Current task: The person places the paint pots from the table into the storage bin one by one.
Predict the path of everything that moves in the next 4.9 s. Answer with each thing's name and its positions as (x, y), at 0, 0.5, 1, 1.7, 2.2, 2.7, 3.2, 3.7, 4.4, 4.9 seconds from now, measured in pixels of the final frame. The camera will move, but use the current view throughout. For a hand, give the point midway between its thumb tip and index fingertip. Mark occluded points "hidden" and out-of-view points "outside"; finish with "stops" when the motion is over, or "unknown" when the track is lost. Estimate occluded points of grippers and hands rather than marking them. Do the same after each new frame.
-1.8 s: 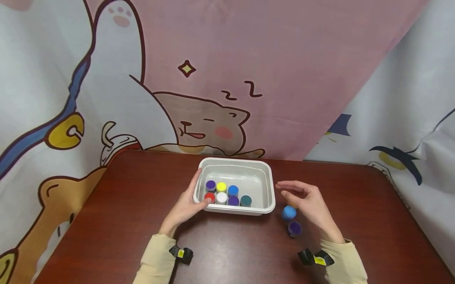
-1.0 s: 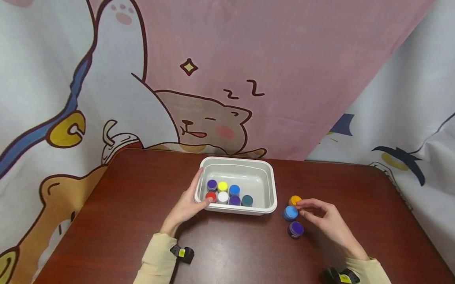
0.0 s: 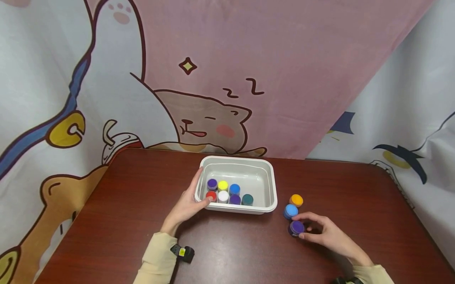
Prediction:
purple-lidded paint pot: (296, 228) (294, 225) (297, 216) (294, 208) (286, 199) (280, 194) (262, 186) (254, 179) (245, 185) (244, 189)
right hand: (302, 226) (298, 223) (301, 216) (298, 206) (290, 199) (284, 193) (266, 186) (258, 178) (249, 185) (246, 186)

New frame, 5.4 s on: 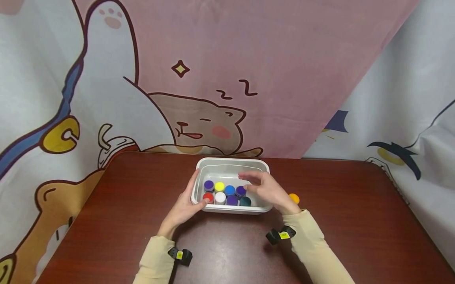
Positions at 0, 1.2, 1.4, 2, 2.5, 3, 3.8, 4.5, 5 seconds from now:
orange-lidded paint pot: (294, 199) (294, 199) (294, 199) (294, 199) (292, 200) (292, 200) (295, 193) (286, 187) (270, 181)
right hand: (246, 182) (283, 178) (289, 181) (299, 192) (298, 197) (297, 199) (300, 192) (290, 185) (274, 180)

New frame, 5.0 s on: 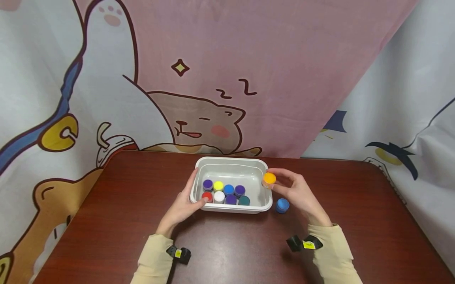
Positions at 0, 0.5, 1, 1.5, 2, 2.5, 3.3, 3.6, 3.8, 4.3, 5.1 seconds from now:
orange-lidded paint pot: (269, 180) (253, 177) (242, 176) (235, 176) (234, 181) stops
right hand: (273, 179) (257, 177) (246, 176) (238, 176) (239, 180) (239, 177) (248, 176) (255, 178) (261, 178) (277, 184) (284, 199)

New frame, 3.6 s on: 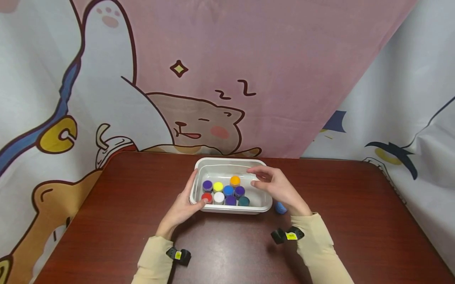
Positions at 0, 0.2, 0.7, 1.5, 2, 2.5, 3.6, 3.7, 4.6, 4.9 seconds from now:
light blue paint pot: (281, 207) (281, 207) (281, 207) (281, 207) (281, 205) (282, 206) (284, 195) (283, 193) (262, 178) (252, 172)
right hand: (255, 179) (260, 179) (276, 185) (284, 199) (284, 204) (284, 204) (287, 192) (286, 191) (264, 177) (254, 170)

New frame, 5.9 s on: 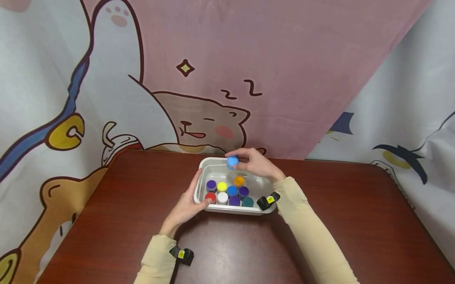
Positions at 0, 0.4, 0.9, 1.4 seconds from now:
light blue paint pot: (232, 163) (229, 170) (231, 178) (232, 181)
right hand: (235, 162) (232, 170) (234, 178) (236, 176)

